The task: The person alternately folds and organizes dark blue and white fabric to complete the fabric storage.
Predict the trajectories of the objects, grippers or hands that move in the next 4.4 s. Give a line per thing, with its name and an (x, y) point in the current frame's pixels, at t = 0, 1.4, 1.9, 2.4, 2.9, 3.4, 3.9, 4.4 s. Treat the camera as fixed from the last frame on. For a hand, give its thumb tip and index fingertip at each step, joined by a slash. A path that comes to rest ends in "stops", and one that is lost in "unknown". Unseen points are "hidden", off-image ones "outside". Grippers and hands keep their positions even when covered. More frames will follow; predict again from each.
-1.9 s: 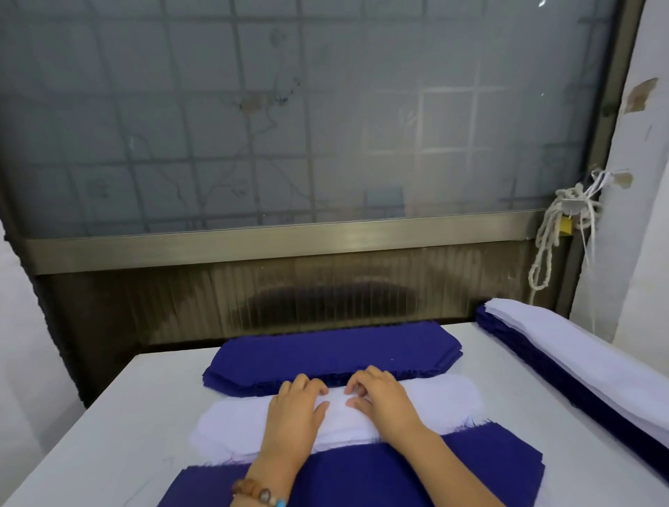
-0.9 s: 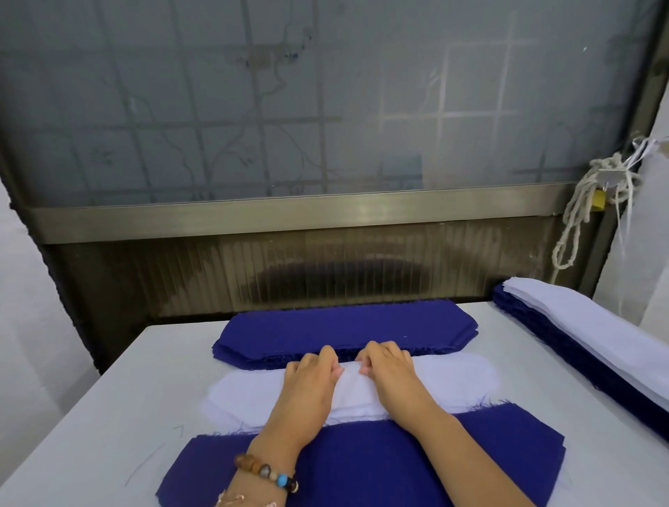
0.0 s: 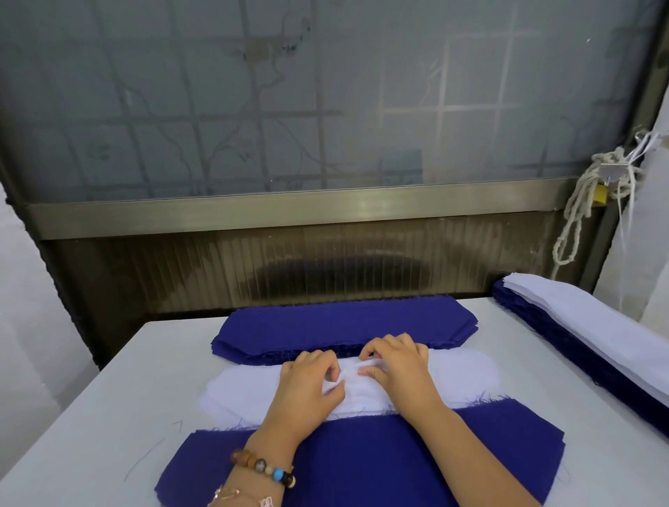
white fabric piece: (352, 388) (357, 381) (368, 405) (372, 456) stops
left hand: (345, 379)/(336, 379) (244, 359)/(238, 365) (218, 386)/(220, 386) (226, 426)/(223, 418) (215, 412)/(215, 399) (347, 372)/(346, 358) (342, 365)/(340, 368) (284, 374)/(268, 374)
right hand: (355, 363)/(360, 353) (483, 353)/(504, 361) (529, 375)/(543, 385) (528, 422)/(547, 436) (526, 402)/(535, 388) (358, 373)/(355, 351) (356, 377)/(357, 354) (450, 362)/(448, 351)

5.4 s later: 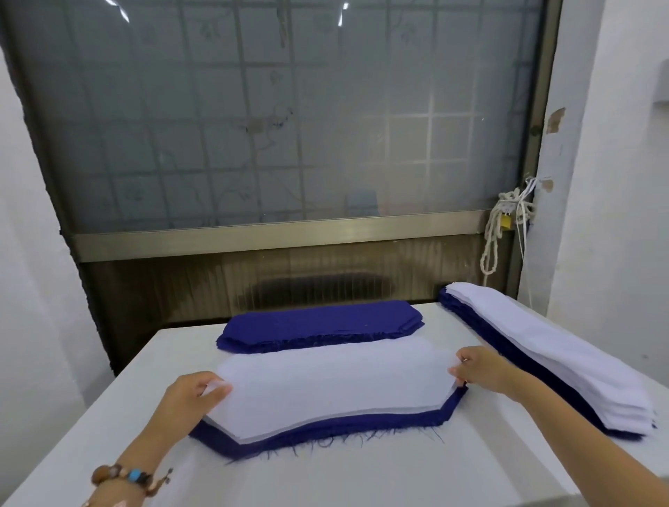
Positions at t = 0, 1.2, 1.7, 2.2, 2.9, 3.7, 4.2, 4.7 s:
white fabric piece: (337, 385) (337, 406) stops
left hand: (230, 387)/(226, 392) (284, 356)/(288, 339) (308, 315)/(306, 319) (315, 307)/(310, 302) (312, 309)/(309, 311) (310, 305)/(309, 306) (312, 308)/(310, 309) (310, 305)/(311, 295)
right hand: (452, 370)/(458, 374) (373, 344)/(365, 330) (344, 318)/(343, 315) (329, 309)/(331, 301) (332, 309)/(338, 310) (332, 311)/(330, 305) (333, 311)/(336, 311) (334, 312)/(329, 302)

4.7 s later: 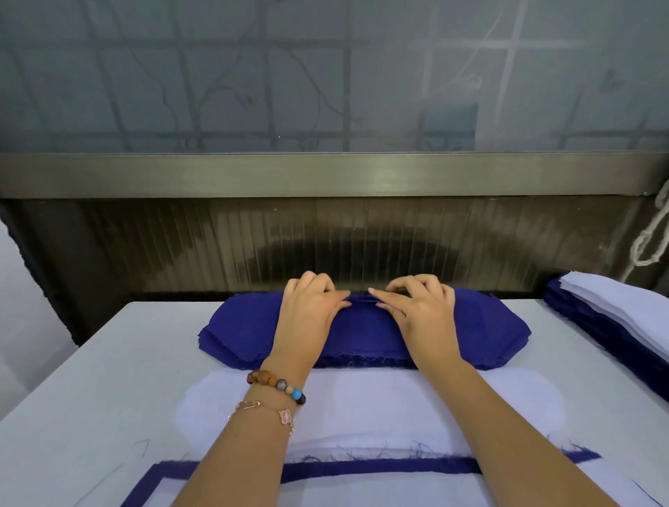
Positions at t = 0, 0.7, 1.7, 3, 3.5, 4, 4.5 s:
dark blue fabric piece: (363, 327) (361, 325) (375, 318) outside outside outside outside
left hand: (346, 295)/(348, 276) (305, 305)/(295, 299) (171, 276)/(163, 281) (144, 482)/(131, 485) (120, 492)/(121, 462) outside/(216, 462) outside/(237, 491)
right hand: (383, 308)/(377, 293) (413, 312)/(422, 298) (571, 290)/(583, 305) (626, 487)/(627, 471) (654, 482)/(633, 470) outside/(547, 466) outside/(561, 465)

